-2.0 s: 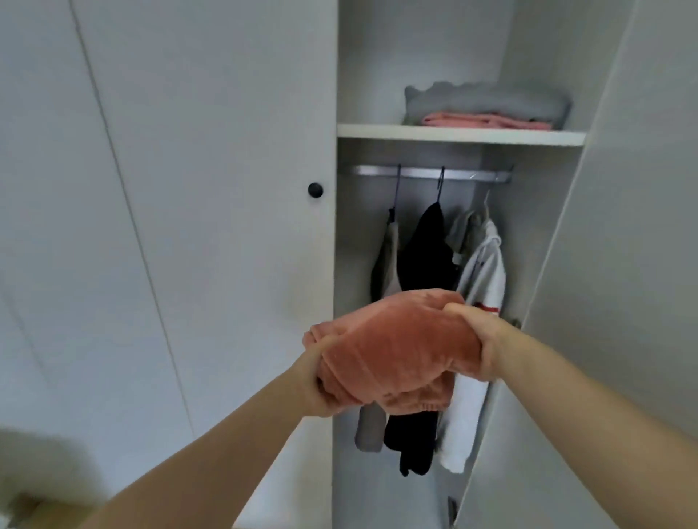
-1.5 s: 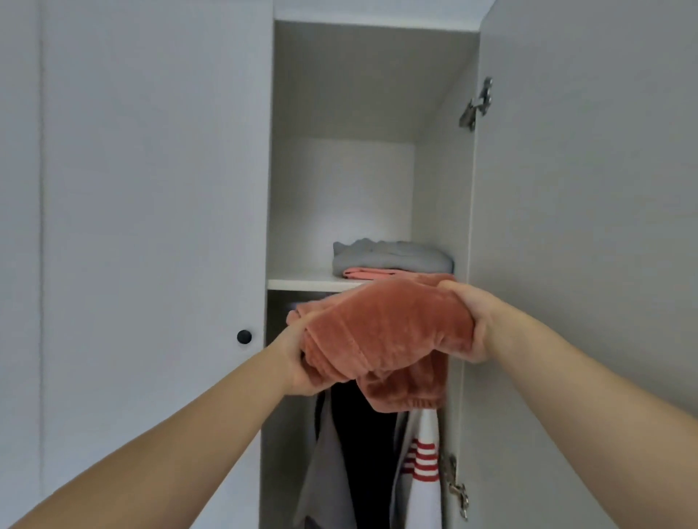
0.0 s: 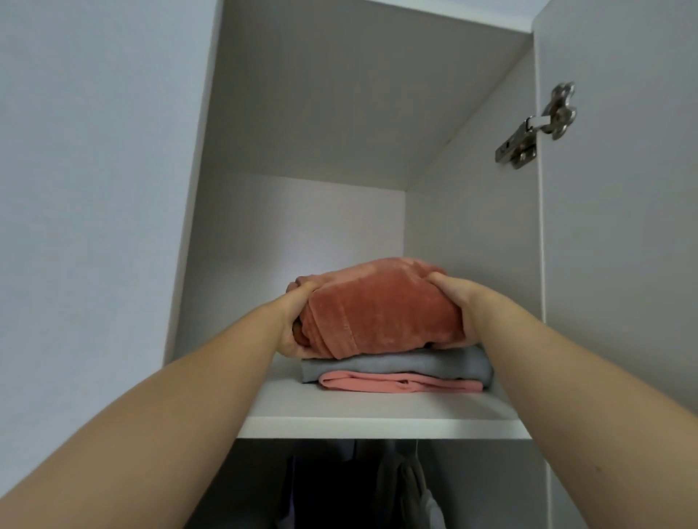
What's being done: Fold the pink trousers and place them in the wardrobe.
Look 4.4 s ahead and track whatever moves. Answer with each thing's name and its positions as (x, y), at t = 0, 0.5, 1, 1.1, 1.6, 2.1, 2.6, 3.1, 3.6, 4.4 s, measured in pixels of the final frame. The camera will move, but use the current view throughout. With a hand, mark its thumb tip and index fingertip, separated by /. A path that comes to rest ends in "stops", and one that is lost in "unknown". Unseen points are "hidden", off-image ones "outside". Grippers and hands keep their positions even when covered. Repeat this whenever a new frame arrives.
pink velvet trousers: (378, 310) (372, 253) (357, 223) (359, 239) (362, 296) (359, 303) (356, 302) (359, 301) (359, 301) hidden
left hand: (338, 274)/(329, 301) (325, 229)/(341, 246) (321, 209)/(337, 214) (328, 230)/(341, 238) (334, 267)/(333, 283) (351, 298)/(350, 294) (350, 308)/(347, 304) (341, 302)/(331, 280) (277, 356)/(287, 289) unknown
right hand: (414, 274)/(425, 300) (406, 224)/(394, 237) (395, 216)/(381, 218) (396, 240)/(387, 244) (381, 279)/(379, 289) (368, 291)/(368, 287) (366, 305)/(372, 299) (381, 306)/(385, 302) (343, 378)/(350, 332) unknown

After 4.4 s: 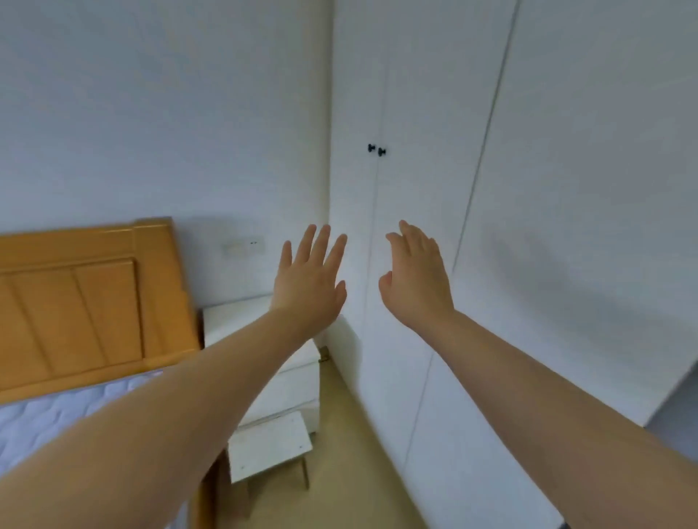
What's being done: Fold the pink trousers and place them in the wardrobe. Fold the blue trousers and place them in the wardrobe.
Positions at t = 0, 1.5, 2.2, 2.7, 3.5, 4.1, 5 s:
left hand: (345, 273)/(340, 225) outside outside outside outside outside outside
right hand: (389, 266)/(391, 228) outside outside outside outside outside outside

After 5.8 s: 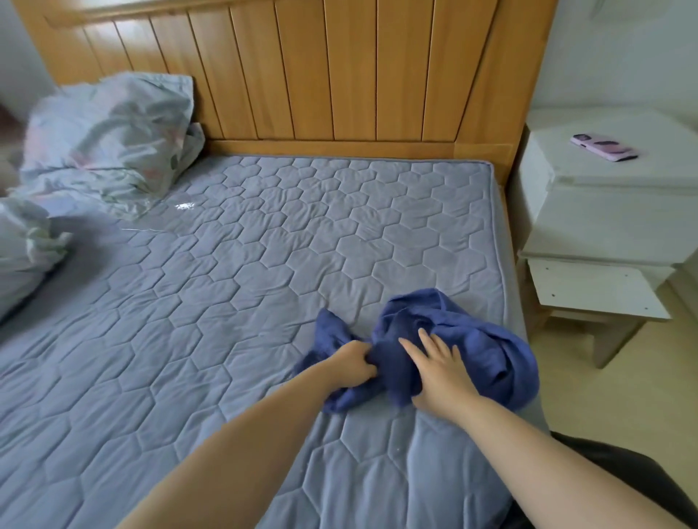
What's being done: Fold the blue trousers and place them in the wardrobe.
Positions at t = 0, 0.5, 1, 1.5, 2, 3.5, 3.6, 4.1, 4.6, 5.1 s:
blue trousers: (420, 340) (434, 353) (444, 354) (451, 348) (459, 354) (524, 272) (556, 245) (564, 233) (552, 170) outside
left hand: (372, 365)/(369, 363) (339, 376)/(357, 322) (386, 347)/(382, 356) (371, 386)/(387, 359) (398, 363)/(413, 363) (463, 68)/(462, 79) outside/(468, 9) outside outside outside
right hand: (412, 389)/(405, 341) (495, 346)/(489, 352) (461, 368)/(464, 361) (426, 398)/(414, 367) (404, 392)/(410, 374) (627, 95)/(584, 90) (688, 13)/(641, 17) outside outside unknown

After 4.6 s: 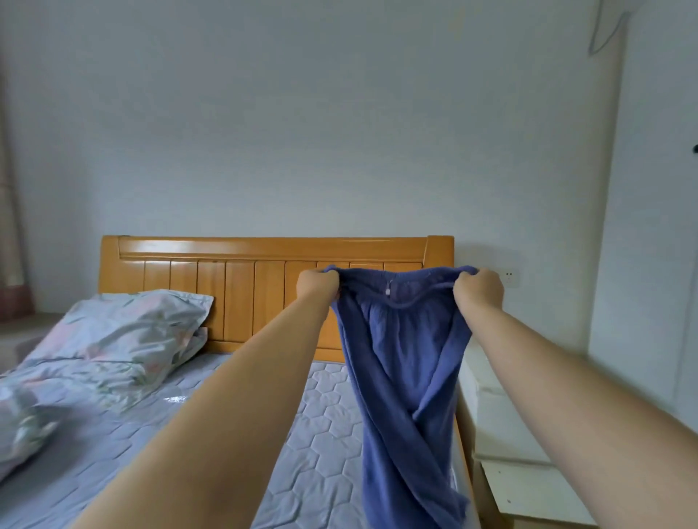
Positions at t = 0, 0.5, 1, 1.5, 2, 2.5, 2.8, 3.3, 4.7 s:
blue trousers: (407, 398) (386, 368) (382, 359) (373, 413) (367, 519) outside outside outside outside
left hand: (329, 273)/(334, 275) (304, 235)/(315, 228) (295, 190)/(309, 186) (308, 284)/(315, 282) (321, 410)/(324, 414) (359, 478)/(353, 443) outside outside outside
right hand: (470, 278)/(465, 277) (481, 252)/(473, 243) (491, 183)/(477, 193) (444, 282)/(443, 289) (409, 406)/(420, 417) (406, 470)/(418, 448) outside outside outside

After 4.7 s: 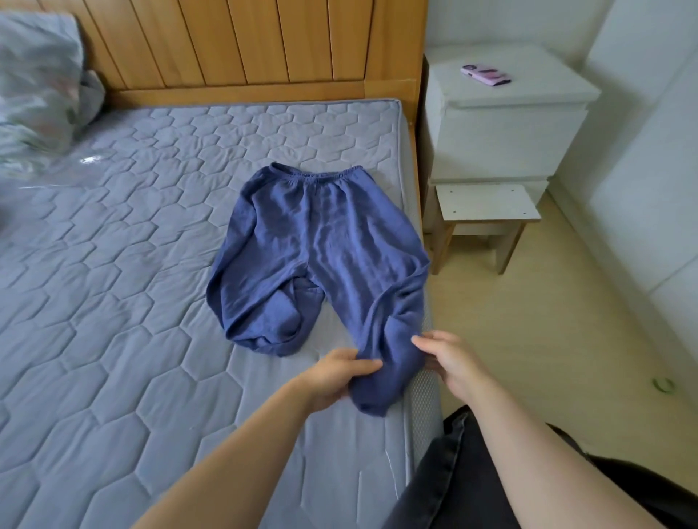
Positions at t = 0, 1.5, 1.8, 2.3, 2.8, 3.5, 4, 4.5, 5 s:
blue trousers: (327, 267) (327, 280) (327, 282) (331, 295) (324, 289) (324, 314) (326, 327) (334, 317) (348, 303)
left hand: (384, 362)/(386, 368) (347, 325)/(357, 318) (305, 293)/(326, 299) (335, 352)/(345, 352) (352, 366)/(354, 352) (315, 422)/(324, 415) (310, 379)/(300, 401) (320, 334)/(309, 345) (342, 281)/(333, 258)
right hand: (411, 339)/(413, 342) (408, 353)/(414, 356) (403, 341)/(387, 347) (433, 388)/(423, 377) (403, 366)/(384, 350) (369, 428)/(361, 426) (397, 378)/(413, 390) (424, 332)/(430, 334) (429, 282)/(429, 288)

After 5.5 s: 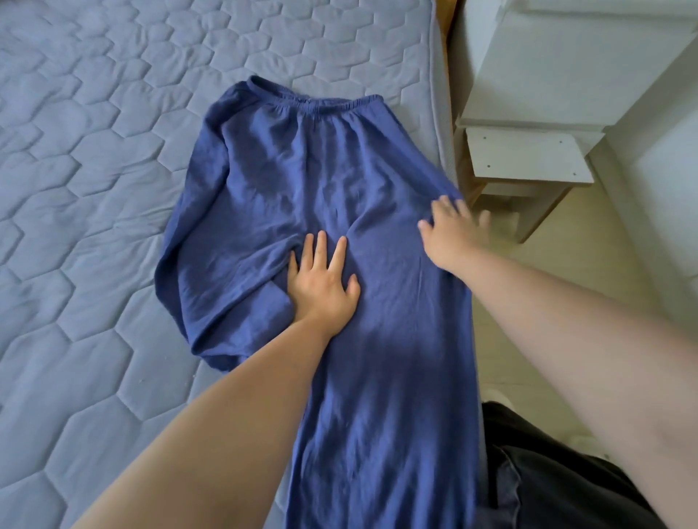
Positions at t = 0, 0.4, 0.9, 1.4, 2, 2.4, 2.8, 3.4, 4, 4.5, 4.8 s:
blue trousers: (354, 273) (343, 279) (341, 299) (326, 314) (319, 324) (320, 328) (316, 331) (277, 402) (255, 426) (277, 381) (283, 368)
left hand: (351, 275)/(338, 242) (341, 286)/(332, 253) (229, 374)/(231, 373) (204, 477)/(212, 472) (152, 391)/(168, 371) (181, 405)/(195, 400) (217, 396)/(218, 399) outside/(154, 487) outside (82, 486)/(88, 457) (212, 348)/(203, 296)
right hand: (423, 219)/(435, 199) (408, 266)/(422, 233) (352, 365)/(354, 324) (356, 381)/(359, 339) (244, 524)/(264, 481) (324, 408)/(313, 407) (257, 420)/(256, 444) (235, 525)/outside outside (244, 493)/(245, 486) (278, 385)/(291, 423)

